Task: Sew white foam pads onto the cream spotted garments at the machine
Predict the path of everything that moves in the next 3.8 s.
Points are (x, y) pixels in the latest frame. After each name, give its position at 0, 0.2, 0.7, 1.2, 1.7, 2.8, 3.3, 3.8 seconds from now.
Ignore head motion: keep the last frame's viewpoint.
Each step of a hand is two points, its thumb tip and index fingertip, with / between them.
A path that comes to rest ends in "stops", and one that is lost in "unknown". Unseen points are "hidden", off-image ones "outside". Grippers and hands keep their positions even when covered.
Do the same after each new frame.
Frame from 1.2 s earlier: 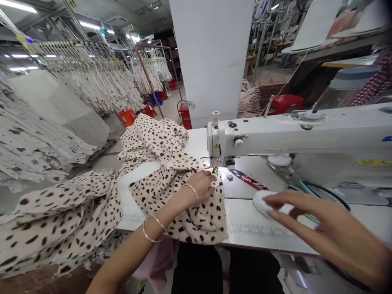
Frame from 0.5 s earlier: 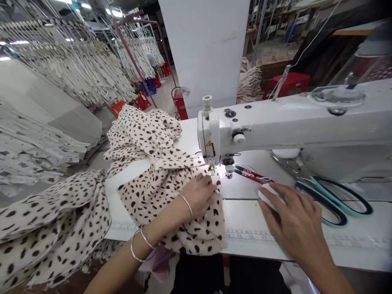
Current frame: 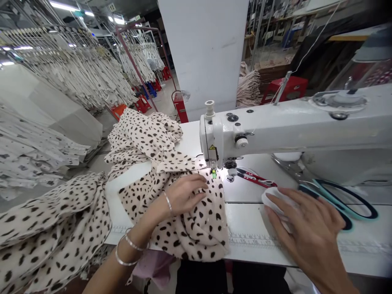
cream spotted garment: (167, 178) (167, 175) (162, 173) (167, 173) (166, 173) (164, 169) stops
white pad with spotted centre: (281, 202) (285, 202) (285, 202) (285, 202) (285, 202) (224, 189) (201, 175) (200, 178)
white pad with spotted centre: (281, 207) (284, 209) (284, 209) (284, 209) (284, 209) (284, 209) (286, 197) (287, 198)
left hand: (206, 194)/(209, 190) (206, 188)/(211, 179) (201, 185)/(208, 174) (205, 181)/(208, 173) (204, 179)/(207, 173) (220, 187)/(221, 183) (206, 176)/(202, 173) (198, 174)/(199, 172)
right hand: (271, 209)/(266, 198) (251, 221)/(242, 212) (217, 223)/(215, 210) (218, 222)/(216, 207) (217, 220)/(215, 204) (228, 184)/(226, 183) (287, 185)/(285, 185) (228, 189)/(222, 189)

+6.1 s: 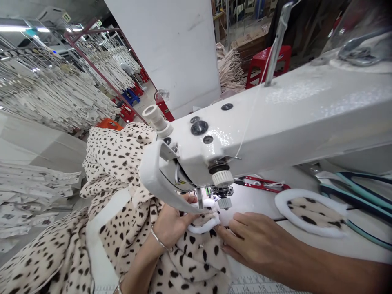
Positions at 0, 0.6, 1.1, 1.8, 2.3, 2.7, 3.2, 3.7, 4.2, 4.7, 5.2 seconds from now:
white pad with spotted centre: (203, 220) (203, 220) (202, 219) (200, 210) (200, 208) (200, 209) (196, 197) (192, 197) (190, 195) (189, 192) (187, 184)
left hand: (202, 209)/(198, 208) (201, 208)/(198, 206) (197, 212)/(203, 204) (199, 220)/(209, 209) (198, 213)/(206, 210) (197, 212)/(207, 206) (201, 215)/(210, 206) (200, 215)/(209, 206) (200, 211)/(209, 201) (201, 208)/(208, 202) (201, 201)/(204, 201)
right hand: (225, 239)/(219, 232) (225, 239)/(217, 230) (222, 240)/(212, 226) (216, 234)/(208, 213) (214, 226)/(206, 204) (213, 224)/(206, 204) (214, 227)/(206, 206) (212, 226)/(205, 208) (212, 223)/(207, 203) (215, 224)/(204, 214) (219, 225)/(206, 218)

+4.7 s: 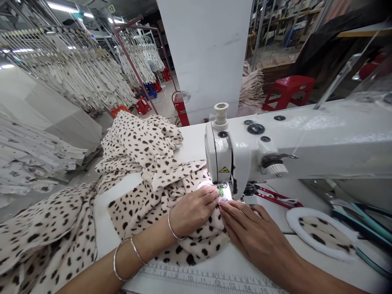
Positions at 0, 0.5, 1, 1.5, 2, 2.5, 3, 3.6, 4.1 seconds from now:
cream spotted garment: (159, 185) (159, 184) (159, 184) (160, 184) (156, 186) (147, 194) (149, 188) (144, 199) (150, 202)
white pad with spotted centre: (206, 186) (206, 179) (205, 179) (204, 178) (205, 176) (198, 216) (194, 217) (193, 198) (195, 172)
left hand: (217, 203)/(222, 199) (217, 196)/(218, 198) (213, 195)/(216, 196) (213, 193)/(217, 191) (211, 193)/(216, 196) (197, 212)/(208, 198) (186, 212)/(187, 215) (191, 201)/(192, 198) (197, 194)/(200, 190)
right hand: (230, 219)/(217, 209) (232, 221)/(219, 214) (234, 219)/(219, 213) (235, 218)/(220, 211) (233, 219)/(220, 213) (220, 231)/(228, 236) (218, 233)/(207, 234) outside/(176, 270) outside/(199, 293)

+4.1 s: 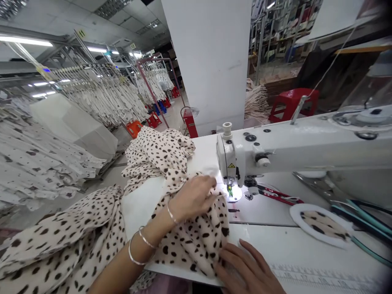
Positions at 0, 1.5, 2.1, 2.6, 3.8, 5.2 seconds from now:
cream spotted garment: (175, 194) (181, 188) (184, 182) (182, 182) (183, 182) (179, 186)
white pad with spotted centre: (321, 224) (301, 212) (235, 208) (222, 213) (228, 215) (228, 215)
left hand: (212, 190)/(214, 186) (231, 228)/(239, 220) (227, 196)/(226, 193) (221, 203)/(224, 199) (226, 206)/(233, 206) (228, 206)/(231, 209)
right hand: (224, 273)/(217, 267) (308, 220)/(293, 202) (250, 206)/(238, 201) (241, 239)/(237, 240) (247, 230)/(237, 239) (240, 226)/(229, 221)

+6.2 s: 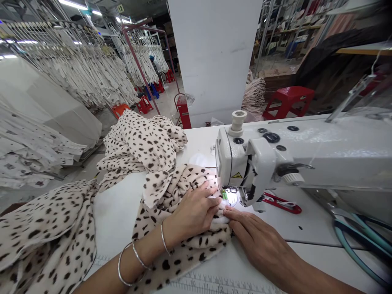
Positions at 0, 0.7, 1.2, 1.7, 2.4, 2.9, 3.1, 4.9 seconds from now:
cream spotted garment: (163, 186) (163, 185) (163, 185) (164, 185) (170, 185) (171, 185) (171, 185) (163, 185)
white pad with spotted centre: (219, 214) (218, 206) (217, 204) (219, 205) (217, 200) (218, 199) (215, 198) (212, 203)
left hand: (217, 206)/(217, 211) (214, 200)/(214, 207) (215, 198)/(211, 206) (222, 213)/(227, 211) (220, 200)/(217, 208) (220, 204)/(225, 208) (216, 200)/(217, 205) (228, 218)/(232, 217)
right hand: (241, 227)/(227, 224) (241, 224)/(225, 216) (240, 221)/(224, 215) (242, 227)/(229, 224) (243, 229)/(233, 231) stops

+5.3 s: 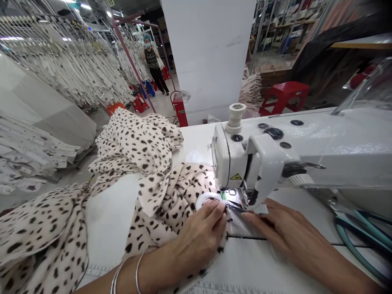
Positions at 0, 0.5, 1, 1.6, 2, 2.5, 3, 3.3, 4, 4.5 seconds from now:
white pad with spotted centre: (209, 203) (208, 202) (209, 199) (210, 199) (209, 196) (209, 192) (209, 190) (209, 185) (207, 179) (206, 179)
red thread snips: (248, 212) (249, 213) (247, 211) (248, 212) (248, 210) (255, 209) (247, 211) (247, 208) (259, 190) (259, 188)
left hand: (226, 221)/(229, 219) (225, 221)/(229, 216) (222, 214)/(229, 211) (221, 216)/(229, 208) (220, 210)/(229, 207) (212, 210)/(225, 209) (215, 206)/(222, 208) (218, 204)/(218, 206) (211, 195)/(215, 203) (213, 196)/(218, 200)
right hand: (247, 214)/(265, 235) (242, 210)/(244, 215) (243, 204)/(258, 219) (243, 206)/(259, 221) (244, 204)/(253, 215) (254, 208)/(266, 223) (244, 209)/(244, 210) (245, 206)/(256, 217) (266, 197)/(255, 186) (266, 197)/(256, 191)

